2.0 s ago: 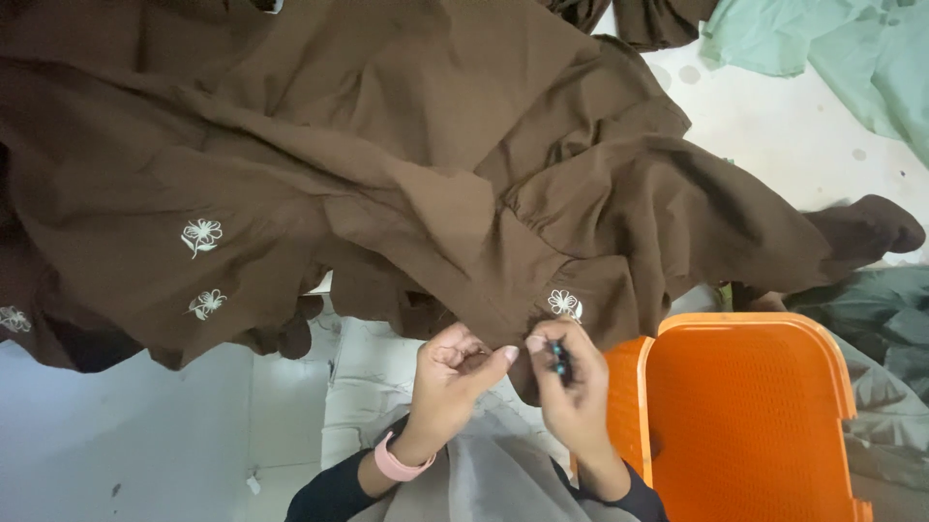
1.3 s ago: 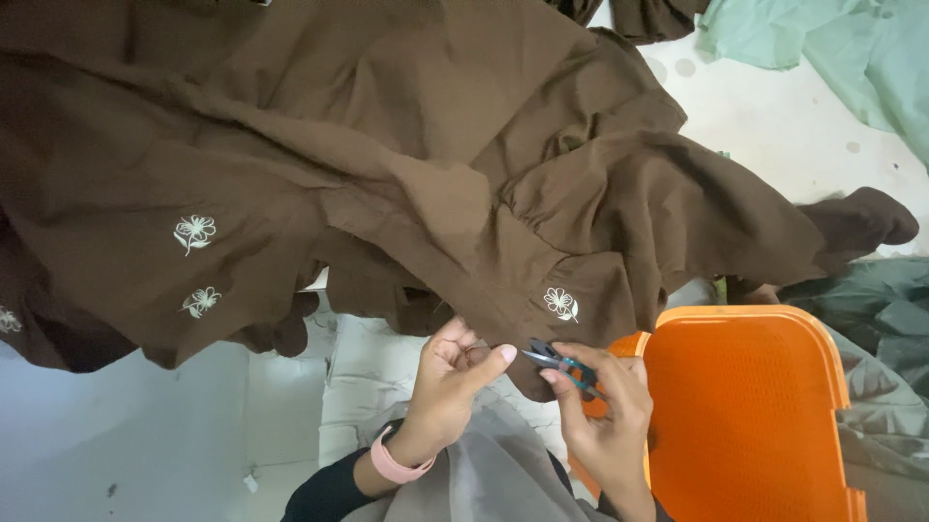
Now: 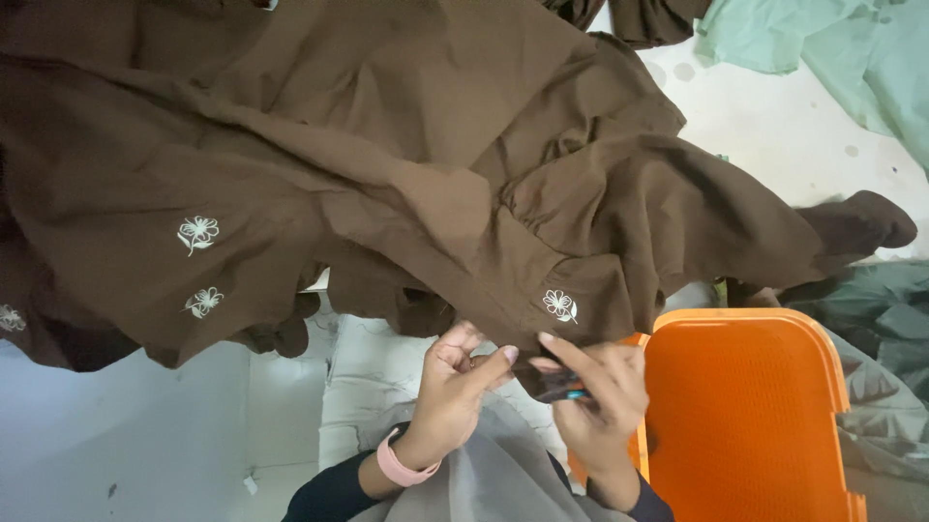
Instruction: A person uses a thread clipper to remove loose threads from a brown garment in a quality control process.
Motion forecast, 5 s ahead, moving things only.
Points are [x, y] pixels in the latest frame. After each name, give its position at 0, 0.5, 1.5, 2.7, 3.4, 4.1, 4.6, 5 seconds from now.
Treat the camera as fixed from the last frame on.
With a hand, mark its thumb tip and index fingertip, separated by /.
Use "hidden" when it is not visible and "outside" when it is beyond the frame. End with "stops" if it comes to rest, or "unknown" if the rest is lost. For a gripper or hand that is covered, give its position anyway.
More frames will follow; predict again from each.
black and teal thread clipper: [565, 390] [582, 369] [580, 351] [532, 349] [600, 319] [543, 348] [541, 336] [533, 334]
left hand: [514, 351]/[489, 356] [505, 344]/[472, 364] [500, 338]/[455, 370] [494, 334]/[456, 366] [490, 337]/[489, 343] [490, 335]/[467, 357] [480, 330]/[469, 358] [480, 331]/[480, 350]
right hand: [548, 355]/[546, 339] [571, 337]/[558, 344] [554, 326]/[540, 331] [520, 329]/[516, 332] [557, 293]/[553, 299] [530, 307]/[519, 316] [528, 342]/[530, 326] [522, 333]/[516, 327]

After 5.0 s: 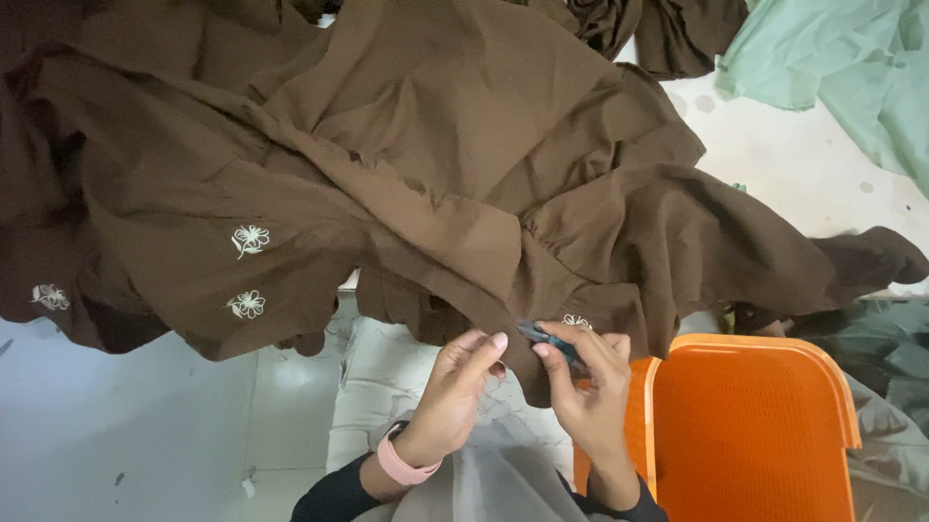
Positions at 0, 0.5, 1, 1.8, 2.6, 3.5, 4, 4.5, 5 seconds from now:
brown garment with white flower embroidery: [462, 197] [462, 199] [461, 198] [463, 198] [467, 198] [453, 194] [437, 199] [433, 200] [440, 194]
black and teal thread clipper: [553, 342] [558, 359] [587, 374] [563, 370] [573, 374] [557, 375] [498, 345] [471, 334] [531, 379]
left hand: [501, 337]/[500, 356] [507, 343]/[501, 364] [501, 341]/[489, 351] [506, 345]/[503, 331] [505, 340]/[495, 338] [470, 332]/[460, 346] [439, 315]/[422, 353] [438, 318]/[422, 359] [461, 323]/[435, 356]
right hand: [543, 341]/[537, 335] [528, 338]/[529, 326] [557, 349]/[555, 355] [549, 368]/[552, 361] [566, 366]/[563, 369] [518, 342]/[519, 330] [492, 356]/[501, 333] [488, 333]/[482, 327] [515, 339]/[491, 346]

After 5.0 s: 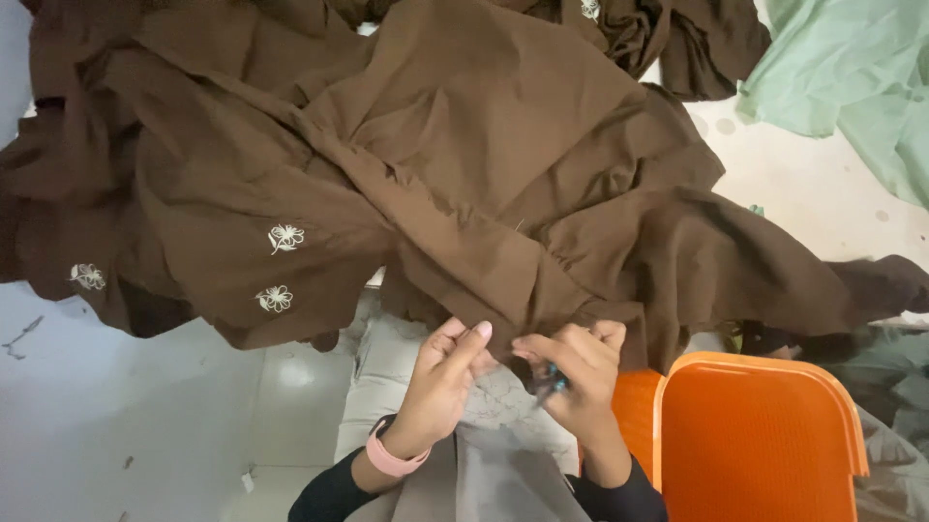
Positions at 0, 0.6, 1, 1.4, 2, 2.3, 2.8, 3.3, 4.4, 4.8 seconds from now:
brown garment with white flower embroidery: [472, 202] [474, 202] [476, 204] [466, 208] [464, 220] [458, 222] stops
black and teal thread clipper: [552, 384] [547, 351] [539, 349] [542, 312] [514, 373] [530, 405] [497, 336] [482, 346] [518, 384] [530, 381]
left hand: [483, 327]/[456, 358] [481, 323]/[456, 354] [480, 333]/[465, 357] [475, 336]/[471, 307] [484, 348]/[471, 345] [477, 346]/[435, 363] [477, 344]/[471, 345] [477, 348]/[473, 349] [469, 366]/[462, 363] [437, 328]/[432, 357]
right hand: [538, 345]/[514, 350] [548, 347]/[545, 338] [547, 343]/[543, 343] [498, 297]/[501, 317] [494, 331]/[476, 317] [492, 394]/[492, 375] [504, 336]/[494, 329] [496, 346]/[489, 337] [479, 359]/[478, 330] [483, 371]/[504, 355]

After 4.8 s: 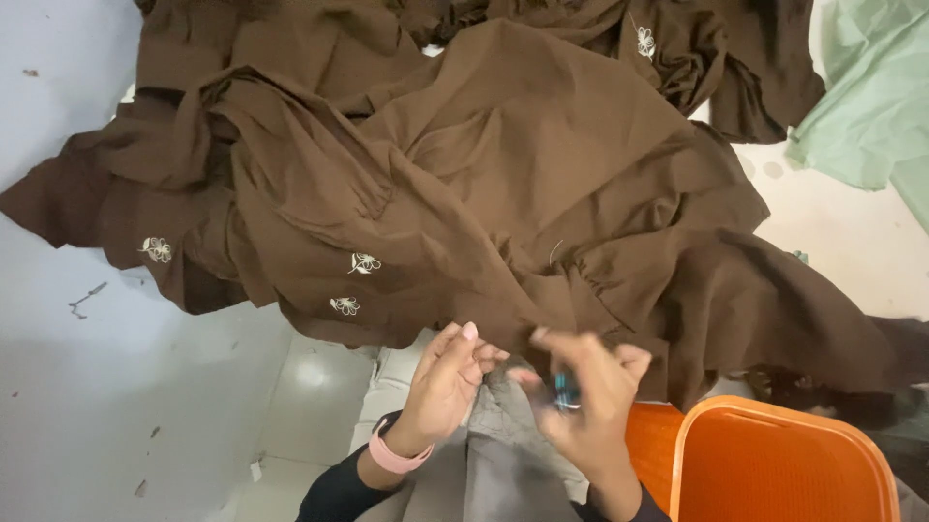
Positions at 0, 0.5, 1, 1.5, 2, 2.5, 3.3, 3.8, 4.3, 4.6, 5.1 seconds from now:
brown garment with white flower embroidery: [498, 229] [497, 228] [496, 232] [494, 233] [496, 236] [499, 231] [516, 237] [515, 233] [512, 234] [507, 236] [519, 236]
black and teal thread clipper: [562, 390] [526, 336] [528, 337] [521, 334] [525, 418] [515, 439] [521, 435] [550, 391] [538, 430] [520, 395] [672, 432]
left hand: [470, 332]/[462, 359] [478, 335]/[473, 363] [486, 335]/[473, 369] [485, 341]/[473, 372] [432, 351]/[458, 340] [445, 332]/[447, 342] [467, 396]/[462, 390] [476, 360]/[494, 370] [473, 364]/[483, 358] [423, 363]/[400, 367] [441, 298]/[461, 294]
right hand: [517, 374]/[537, 363] [533, 339]/[528, 334] [537, 332]/[529, 333] [527, 332]/[522, 329] [532, 401]/[500, 395] [499, 414]/[498, 404] [532, 394]/[531, 385] [556, 356]/[552, 356] [522, 405]/[541, 395] [556, 389]/[552, 398] [654, 403]/[658, 387]

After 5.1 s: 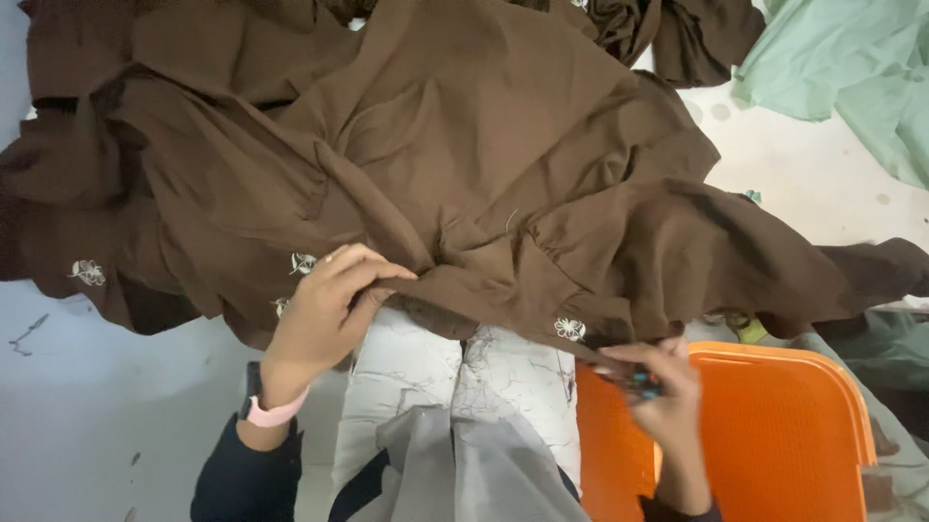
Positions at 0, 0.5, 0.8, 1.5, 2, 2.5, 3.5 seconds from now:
black and teal thread clipper: [640, 384] [711, 287] [712, 271] [609, 285] [540, 322] [619, 309] [632, 285]
left hand: [388, 285]/[409, 278] [404, 237]/[416, 222] [511, 290]/[510, 237] [502, 310]/[469, 298] [501, 315]/[466, 310] [494, 309]/[464, 299] [464, 333]/[461, 221]
right hand: [621, 359]/[623, 343] [669, 262]/[658, 266] [676, 248]/[662, 256] [589, 288]/[614, 267] [538, 319]/[540, 314] [570, 306]/[601, 263] [596, 265]/[604, 293]

